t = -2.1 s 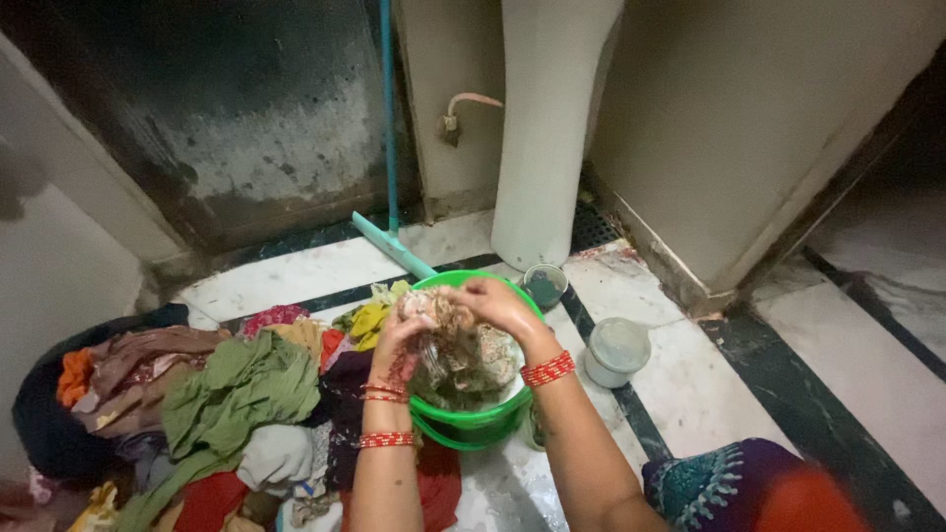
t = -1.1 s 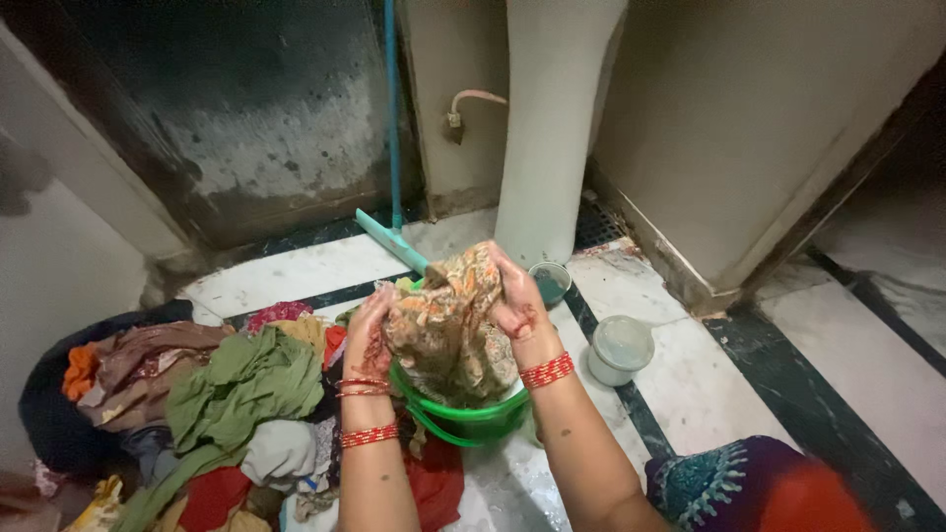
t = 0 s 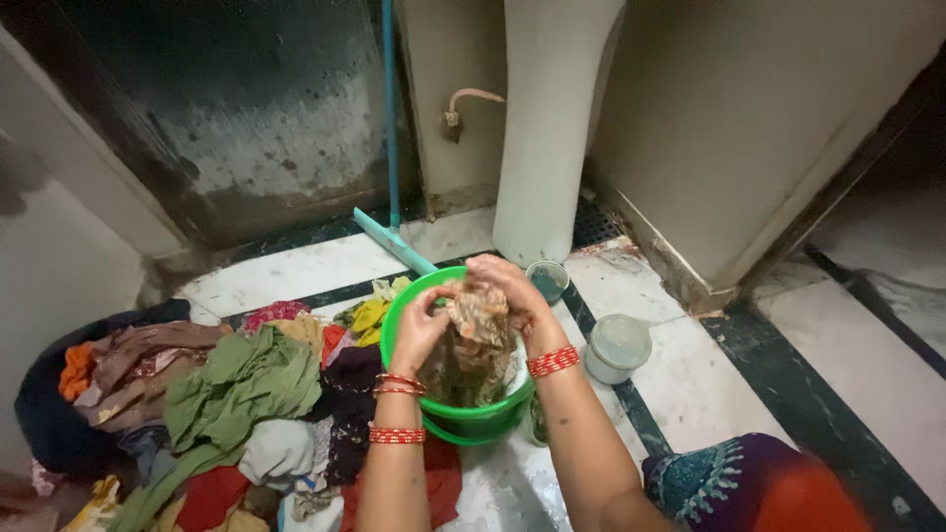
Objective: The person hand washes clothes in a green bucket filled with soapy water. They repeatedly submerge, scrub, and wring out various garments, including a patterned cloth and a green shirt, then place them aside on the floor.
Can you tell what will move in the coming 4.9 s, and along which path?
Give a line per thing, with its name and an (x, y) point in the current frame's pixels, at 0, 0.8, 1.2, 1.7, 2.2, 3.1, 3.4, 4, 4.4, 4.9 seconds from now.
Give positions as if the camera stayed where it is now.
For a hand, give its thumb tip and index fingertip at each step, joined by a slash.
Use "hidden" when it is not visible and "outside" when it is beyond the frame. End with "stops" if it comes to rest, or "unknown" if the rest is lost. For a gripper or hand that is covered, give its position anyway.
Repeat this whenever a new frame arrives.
brown and orange patterned cloth: (473, 343) (472, 351) (483, 351) (483, 345) (482, 343) (464, 339) (469, 366) (498, 348) (495, 346) (489, 349)
left hand: (450, 311)/(456, 293) (448, 295)/(469, 297) (410, 292)/(435, 289) (402, 294)/(415, 281) (403, 286)/(435, 275) (401, 307)/(424, 306) (425, 305)/(445, 299) (423, 297)/(443, 304) (415, 294)/(432, 291) (417, 300)/(433, 294)
right hand: (476, 265)/(470, 265) (485, 275)/(484, 270) (410, 318)/(405, 299) (421, 315)/(411, 296) (410, 313)/(403, 289) (460, 289)/(454, 282) (436, 303)/(449, 299) (425, 315)/(430, 313) (419, 312)/(424, 309) (417, 325)/(422, 323)

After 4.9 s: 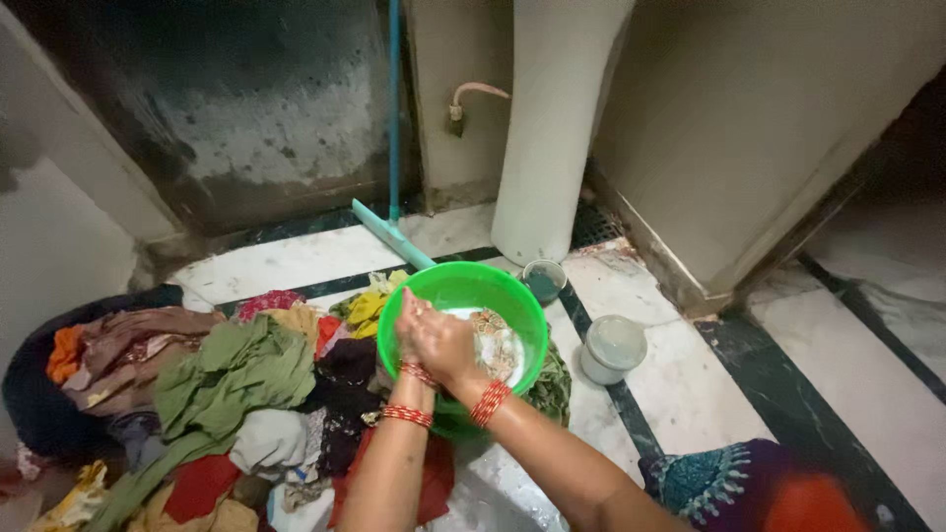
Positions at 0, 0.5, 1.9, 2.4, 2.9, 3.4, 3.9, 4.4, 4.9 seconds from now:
brown and orange patterned cloth: (488, 346) (469, 353) (460, 357) (485, 332) (438, 322) (442, 288) (461, 324) (466, 340) (460, 359)
left hand: (416, 294)/(432, 288) (485, 335)/(485, 304) (445, 287)/(434, 281) (433, 282)/(437, 287) (402, 271)/(400, 278) (399, 279)/(379, 263) (478, 327)/(474, 304) (473, 339)/(480, 340) (465, 340)/(462, 338)
right hand: (416, 320)/(421, 317) (464, 275)/(455, 276) (440, 336)/(431, 289) (431, 327)/(435, 329) (432, 333)/(433, 318) (478, 274)/(472, 266) (466, 267)/(450, 252) (446, 307)/(444, 291) (446, 311)/(451, 301)

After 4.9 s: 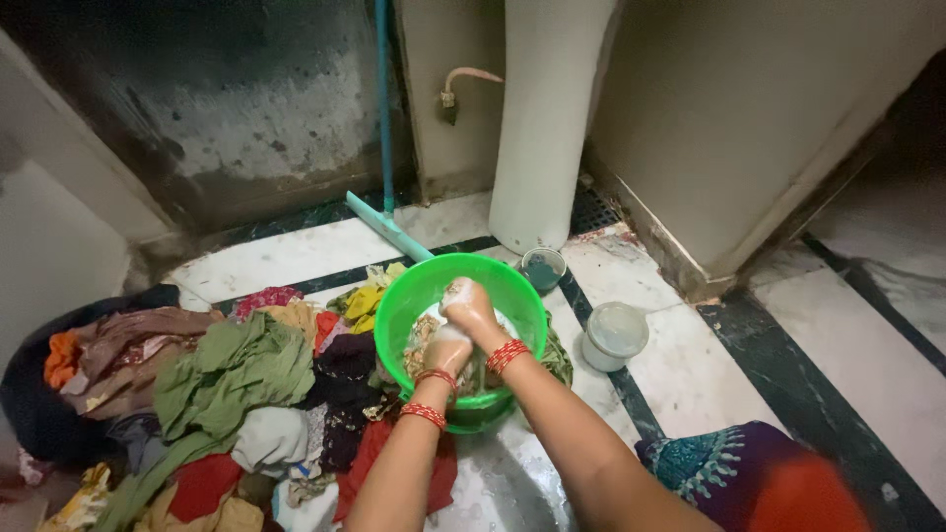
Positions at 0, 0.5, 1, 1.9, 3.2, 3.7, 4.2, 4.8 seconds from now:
brown and orange patterned cloth: (458, 355) (461, 341) (465, 363) (458, 344) (468, 274) (441, 270) (407, 313) (385, 300)
left hand: (463, 335)/(460, 333) (473, 341)/(479, 334) (479, 335)/(476, 322) (442, 301)/(437, 295) (487, 339)/(485, 317) (474, 328)/(465, 312) (440, 313)/(428, 296) (402, 284)/(407, 290)
right hand: (443, 307)/(447, 297) (454, 306)/(439, 264) (434, 304)/(443, 299) (432, 340)/(431, 277) (452, 293)/(452, 285) (436, 305)/(432, 290) (442, 376)/(431, 298) (416, 323)/(424, 324)

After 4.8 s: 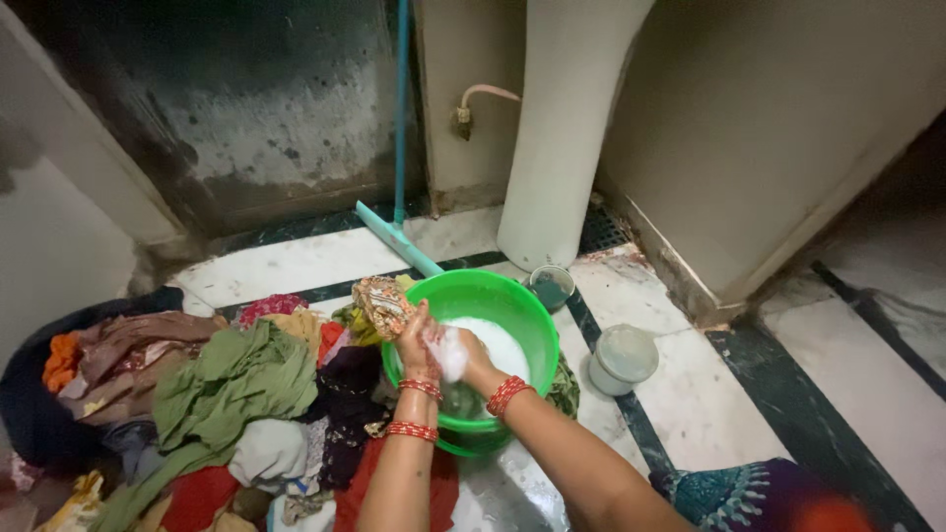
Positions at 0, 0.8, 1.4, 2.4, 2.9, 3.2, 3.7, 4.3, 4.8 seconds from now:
brown and orange patterned cloth: (402, 319) (427, 308) (419, 317) (386, 352) (422, 327) (416, 321) (402, 330) (385, 357) (379, 359)
left hand: (421, 305)/(425, 311) (492, 350)/(487, 330) (478, 344)/(471, 340) (415, 316)/(420, 334) (441, 320)/(454, 309) (479, 364)/(481, 337) (479, 354)/(469, 350) (444, 325)/(452, 320) (442, 317)/(448, 322)
right hand: (431, 344)/(437, 344) (445, 319)/(443, 302) (443, 323)/(438, 305) (430, 368)/(442, 361) (449, 333)/(452, 311) (439, 321)/(436, 300) (431, 328)/(432, 303) (444, 388)/(423, 335) (437, 369)/(433, 355)

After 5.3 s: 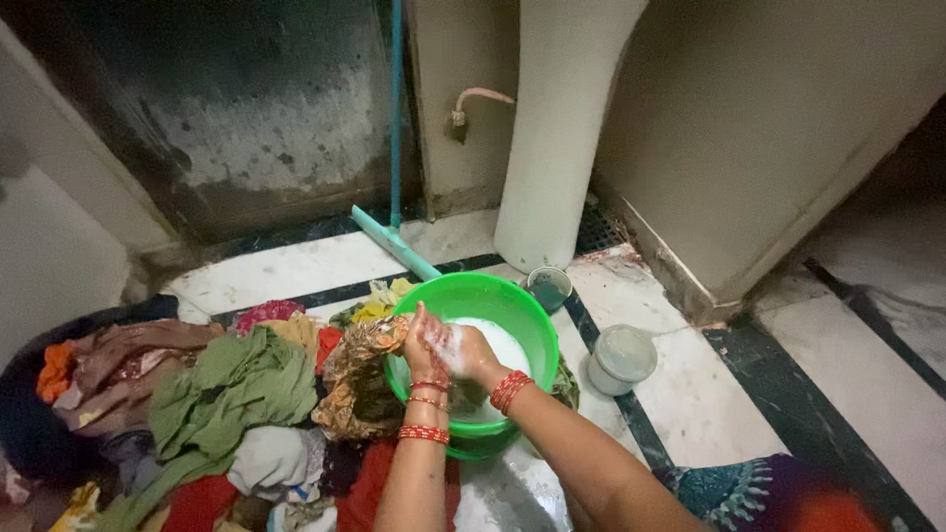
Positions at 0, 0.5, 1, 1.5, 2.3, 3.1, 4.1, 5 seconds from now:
left hand: (416, 301)/(424, 323) (427, 308)/(437, 303) (489, 343)/(483, 329) (481, 345)/(472, 353) (436, 301)/(441, 314) (408, 301)/(412, 327) (429, 283)/(438, 279) (449, 293)/(451, 303)
right hand: (433, 345)/(442, 347) (446, 326)/(448, 315) (443, 323)/(445, 297) (435, 319)/(439, 303) (427, 350)/(424, 335) (432, 348)/(438, 341) (445, 330)/(438, 290) (443, 337)/(444, 330)

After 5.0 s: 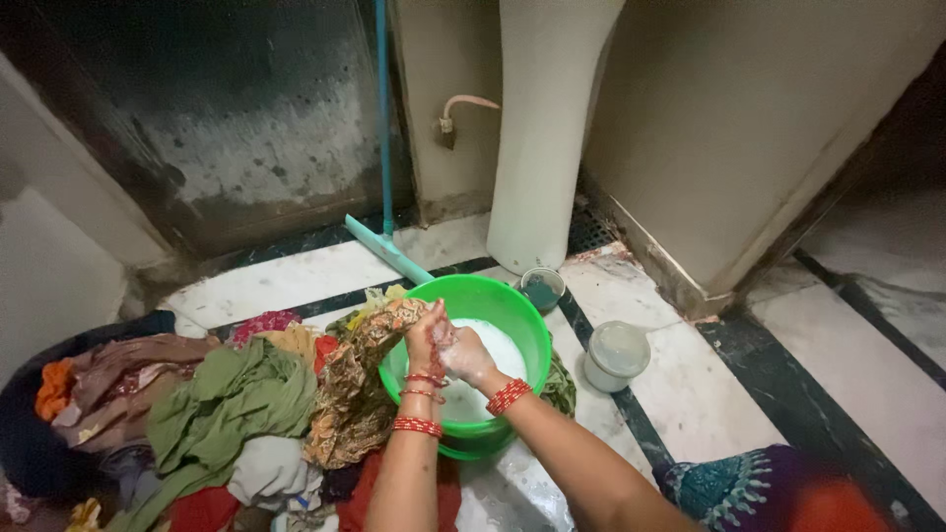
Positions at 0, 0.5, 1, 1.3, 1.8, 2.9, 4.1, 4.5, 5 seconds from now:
brown and orange patterned cloth: (361, 375) (361, 395) (363, 385) (362, 381) (362, 370) (439, 314) (546, 256) (553, 244) (369, 286)
left hand: (437, 304)/(439, 314) (408, 294)/(418, 308) (428, 310)/(436, 323) (433, 304)/(432, 328) (408, 297)/(441, 293) (503, 364)/(497, 327) (486, 295)/(460, 233) (460, 319)/(450, 305) (263, 320)/(268, 280)
right hand: (434, 348)/(434, 341) (432, 363)/(439, 309) (433, 343)/(437, 343) (425, 353)/(433, 348) (447, 338)/(444, 332) (494, 274)/(469, 240) (593, 224)/(614, 154) (577, 258)/(594, 184) (371, 286)/(386, 216)

